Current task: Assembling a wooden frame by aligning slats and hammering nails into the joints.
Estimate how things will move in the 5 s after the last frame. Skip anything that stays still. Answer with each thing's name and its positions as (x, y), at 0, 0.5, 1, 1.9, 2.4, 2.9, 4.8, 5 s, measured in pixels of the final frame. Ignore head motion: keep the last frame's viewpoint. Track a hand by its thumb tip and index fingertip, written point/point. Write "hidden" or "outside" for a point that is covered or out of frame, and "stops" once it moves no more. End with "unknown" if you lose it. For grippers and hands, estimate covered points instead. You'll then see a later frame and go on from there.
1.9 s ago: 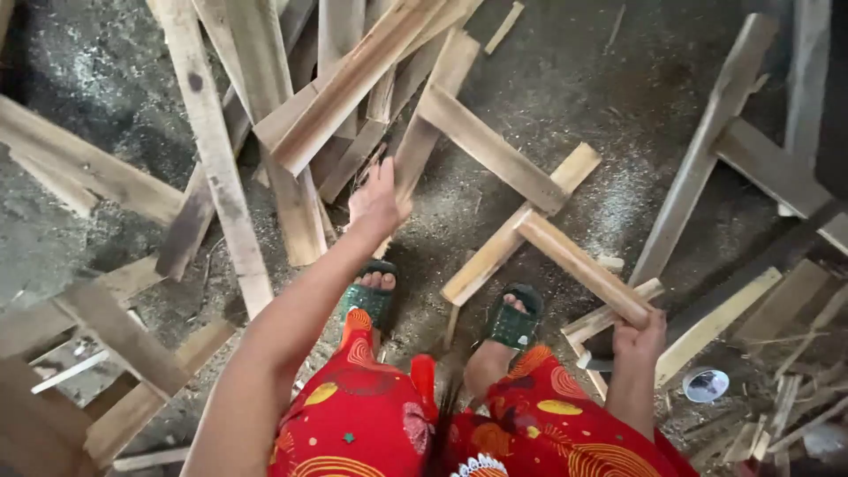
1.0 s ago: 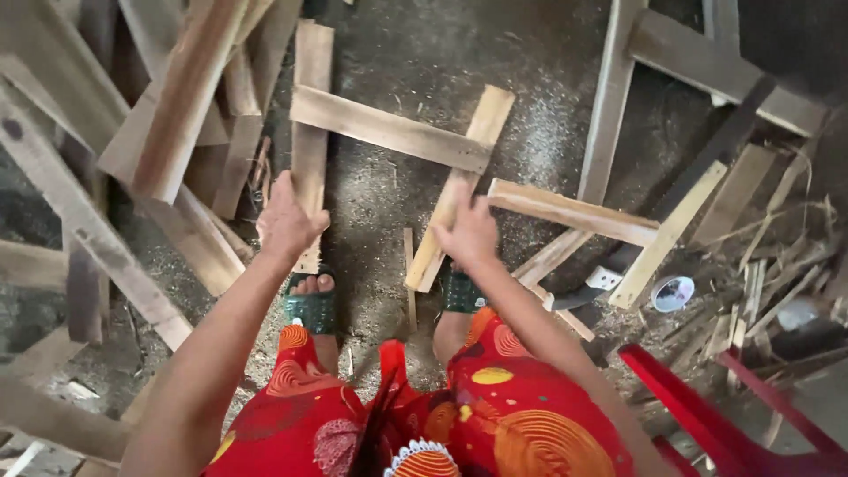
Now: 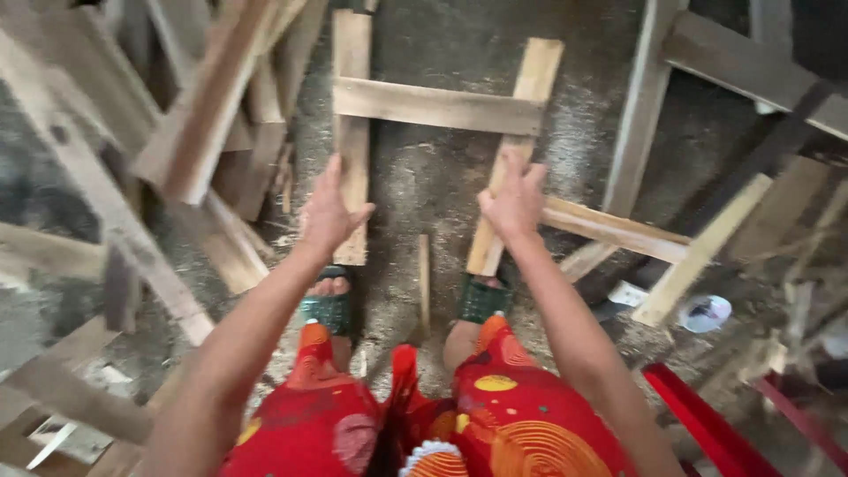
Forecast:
small bowl of nails: (704, 313) (692, 308) (713, 295) (588, 174) stops
claw hammer: hidden (603, 386) (603, 386) hidden hidden hidden hidden (703, 396)
small nail: hidden hidden hidden hidden hidden hidden (321, 130) (346, 93)
left hand: (374, 208)/(337, 151) (334, 226)/(316, 198) (316, 324)/(318, 297) (370, 283)/(373, 261) (370, 280)/(373, 258) (370, 278)/(377, 256) (332, 140)/(333, 134) (351, 99)/(351, 94)
right hand: (488, 196)/(506, 153) (699, 328)/(721, 327) (706, 315)/(728, 304) (582, 174)/(578, 164) (571, 179)/(574, 170) (599, 178)/(597, 168) (642, 442)/(674, 459) (714, 346)/(729, 373)

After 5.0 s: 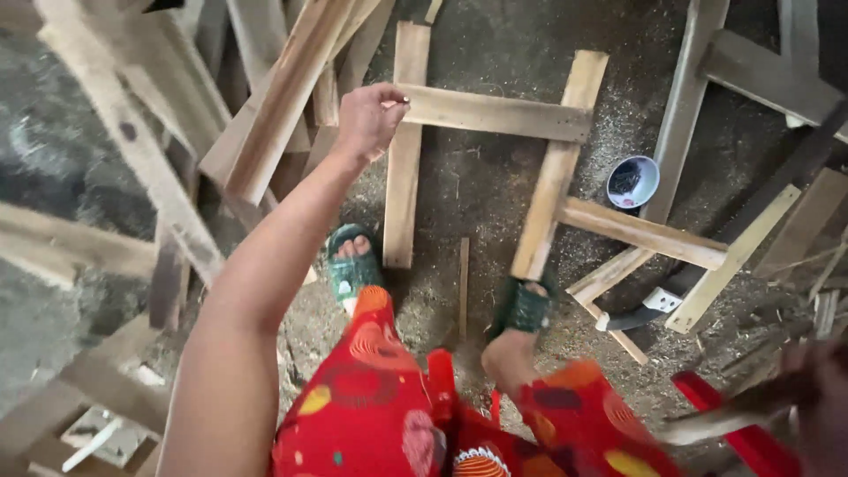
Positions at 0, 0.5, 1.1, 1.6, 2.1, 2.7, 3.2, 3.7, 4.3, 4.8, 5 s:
claw hammer: (755, 404) (493, 166) (517, 189) (486, 190) (482, 188) (459, 175) (447, 171) (470, 172) (463, 174) (455, 168) (446, 168)
left hand: (408, 107)/(408, 102) (410, 112)/(410, 106) (411, 117)/(413, 108) (407, 113)/(412, 110) (411, 115)/(414, 112) (410, 111)/(411, 112) (406, 115)/(408, 116) (406, 115)/(404, 115) (414, 121)/(411, 105) (408, 128)/(407, 101) (401, 126)/(405, 102)
right hand: (773, 352)/(790, 378) (469, 172)/(477, 164) (495, 193)/(499, 194) (466, 198)/(474, 196) (461, 195)/(469, 181) (440, 188)/(464, 146) (431, 180)/(445, 157) (450, 180)/(474, 131) (447, 183)/(465, 141) (439, 181)/(452, 146) (431, 178)/(441, 155)

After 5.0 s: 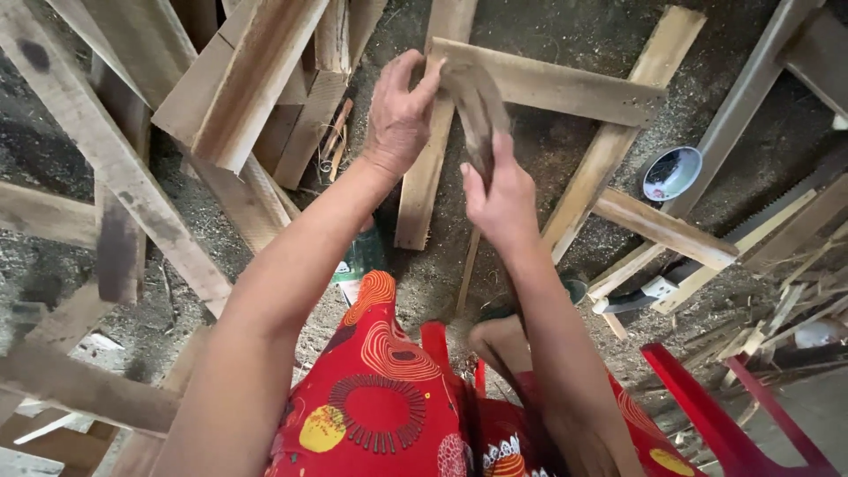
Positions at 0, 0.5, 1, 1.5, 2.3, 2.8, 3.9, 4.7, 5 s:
H-shaped wooden frame: (547, 83) (547, 83) (547, 83) (547, 83) (547, 83) (547, 83) (545, 86) (540, 111) (541, 105)
claw hammer: (486, 152) (478, 148) (479, 149) (470, 150) (530, 168) (542, 158) hidden hidden hidden
left hand: (427, 83)/(441, 54) (427, 104)/(419, 57) (428, 108)/(422, 61) (424, 119)/(417, 76) (424, 147)/(418, 100) (422, 146)/(421, 104) (449, 70)/(438, 39) (390, 78)/(391, 72) (419, 62)/(417, 58)
right hand: (469, 166)/(485, 138) (464, 163)/(482, 117) (471, 165)/(488, 116) (469, 165)/(482, 112) (477, 180)/(489, 174) (489, 182)/(538, 141) (657, 303)/(690, 292) (633, 271)/(643, 227) (608, 243)/(619, 213)

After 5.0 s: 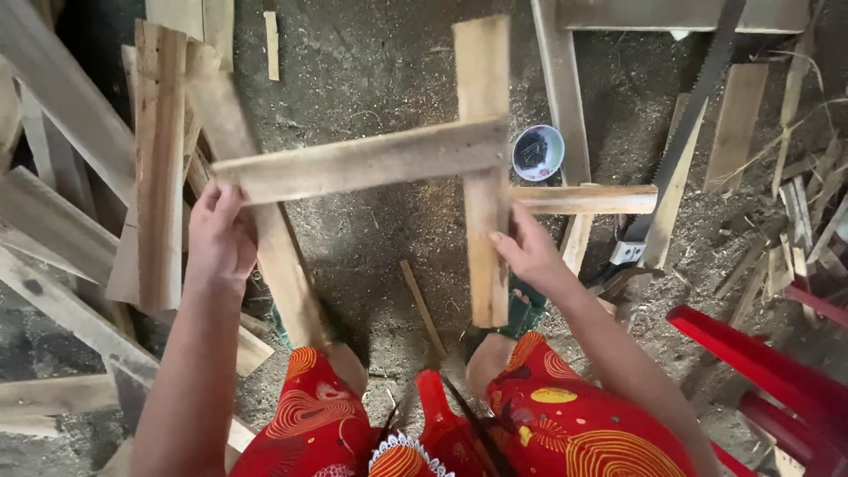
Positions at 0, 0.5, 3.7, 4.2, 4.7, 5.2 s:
H-shaped wooden frame: (360, 162) (388, 151) (361, 19) (364, 14) (362, 16) (376, 226)
left hand: (234, 181)/(241, 178) (275, 169)/(257, 139) outside (196, 37)/outside (210, 45)/(195, 21) (238, 154)/(227, 136)
right hand: (490, 237)/(490, 207) (488, 230)/(506, 181) outside unknown

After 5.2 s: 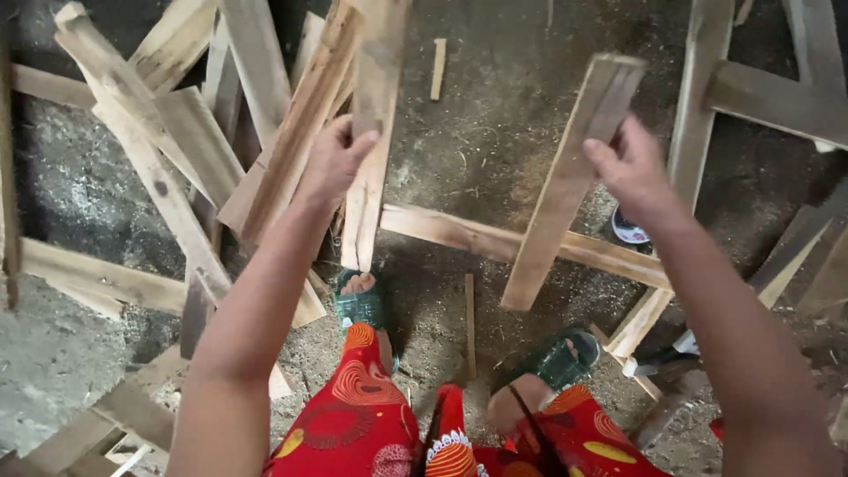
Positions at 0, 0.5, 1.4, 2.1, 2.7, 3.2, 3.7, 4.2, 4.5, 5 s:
H-shaped wooden frame: (457, 233) (461, 222) (467, 204) stops
small bowl of nails: (631, 227) (631, 227) (636, 220) (752, 206) (748, 212) stops
reddish-streaked wooden plank: (302, 119) (302, 119) (370, 199) (463, 209) (470, 209) (464, 228) (454, 251) (487, 200) (498, 180) (450, 100)
pale wooden plank: (252, 192) (320, 198) (398, 205) (488, 223) (497, 218) (495, 226) (499, 253) (546, 211) (511, 207) (588, 151)
left hand: (382, 135)/(377, 116) (313, 183)/(269, 127) (313, 286)/(301, 239) (419, 281)/(417, 231) (473, 286)/(444, 241) (458, 291)/(460, 270) (432, 307)/(436, 287) (465, 269)/(469, 241) (497, 290)/(485, 261) (456, 121)/(446, 96)

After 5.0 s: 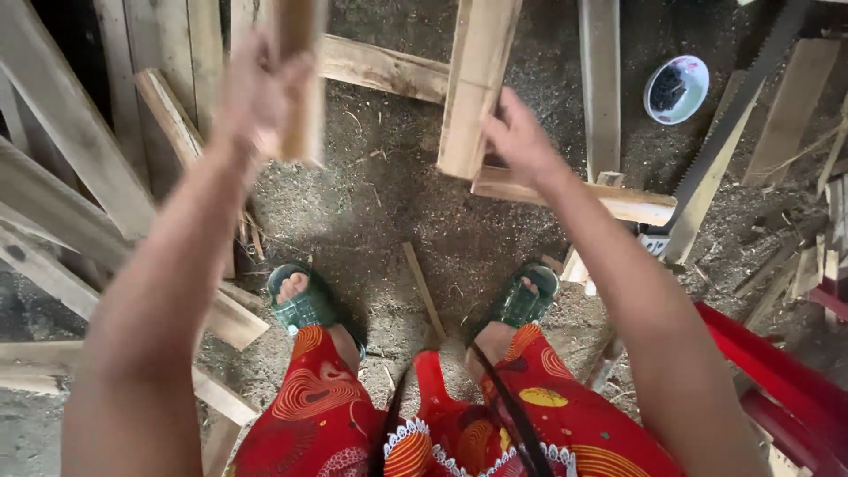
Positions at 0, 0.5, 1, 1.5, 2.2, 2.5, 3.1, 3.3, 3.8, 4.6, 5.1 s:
reddish-streaked wooden plank: (297, 46) (292, 65) (252, 151) (272, 145) (217, 153) (232, 148) (236, 145) (262, 131) (267, 129) (268, 114) (273, 116)
pale wooden plank: (482, 66) (478, 66) (465, 105) (461, 87) (467, 91) (462, 94) (519, 116) (495, 94) (470, 105) (462, 104) (463, 105)
left hand: (317, 71)/(298, 42) (305, 93)/(273, 74) (257, 205)/(271, 202) (287, 219)/(288, 196) (209, 231)/(264, 198) (250, 183)/(272, 190) (250, 194)/(258, 206) (270, 177)/(280, 184) (278, 171)/(270, 165) (319, 200)/(245, 148) (313, 197)/(246, 145)
right hand: (471, 122)/(469, 107) (439, 139)/(497, 88) (463, 189)/(486, 130) (440, 200)/(427, 163) (448, 173)/(493, 109) (448, 177)/(487, 106) (538, 150)/(496, 138) (485, 162)/(485, 128) (475, 155)/(483, 119) (447, 181)/(492, 112) (447, 176)/(489, 111)

